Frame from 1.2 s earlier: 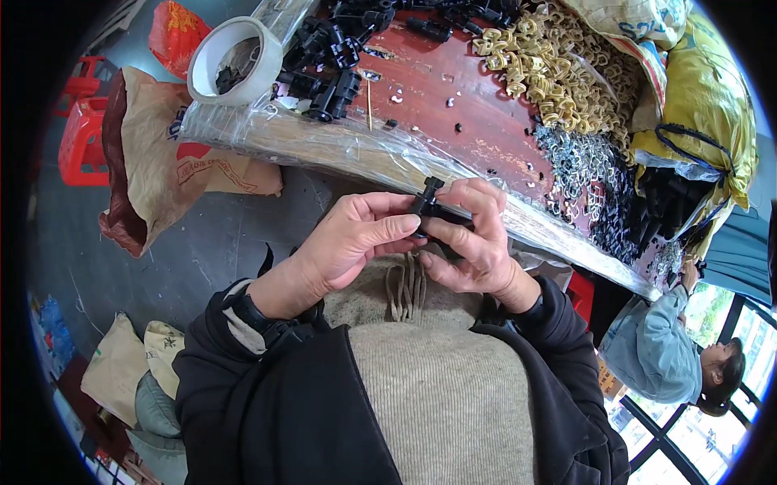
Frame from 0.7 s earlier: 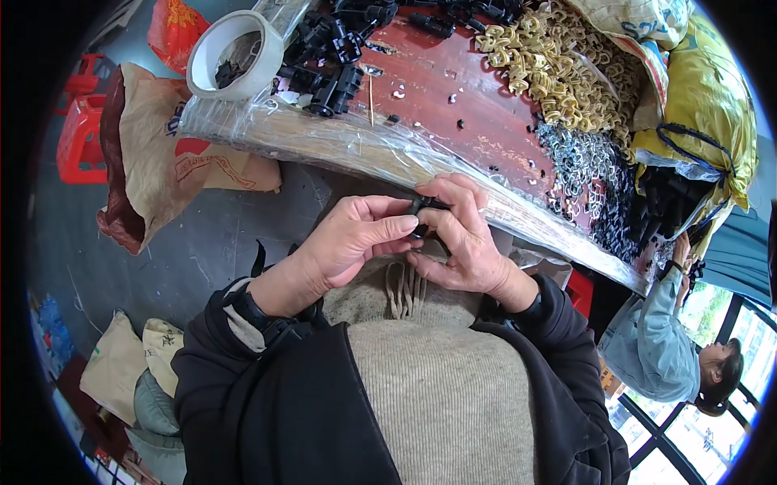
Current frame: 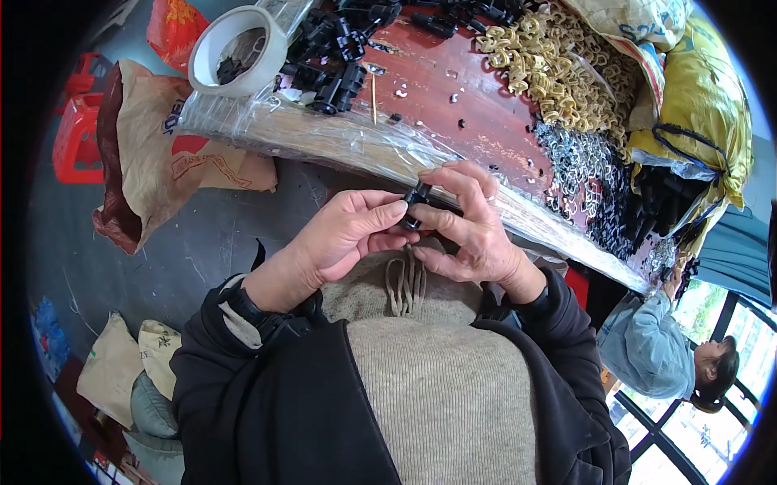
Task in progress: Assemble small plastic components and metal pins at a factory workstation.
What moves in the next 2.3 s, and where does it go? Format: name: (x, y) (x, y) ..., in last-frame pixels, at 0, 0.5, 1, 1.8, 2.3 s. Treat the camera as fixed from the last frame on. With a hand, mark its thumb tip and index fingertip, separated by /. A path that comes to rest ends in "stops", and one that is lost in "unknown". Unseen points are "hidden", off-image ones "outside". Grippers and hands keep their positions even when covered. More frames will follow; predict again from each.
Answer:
black plastic valve body: (415, 206) (382, 200) (355, 195) (358, 230) (358, 228)
thin wooden stick: (374, 99) (374, 99) (367, 125) (355, 174) hidden
left hand: (396, 204)/(414, 204) (363, 202)/(386, 199) (333, 201)/(358, 193) (328, 237)/(359, 221) (333, 238)/(362, 219)
right hand: (425, 247)/(418, 214) (412, 148)/(412, 123) (388, 98)/(396, 91) (386, 152)/(390, 144) (368, 100)/(373, 89)

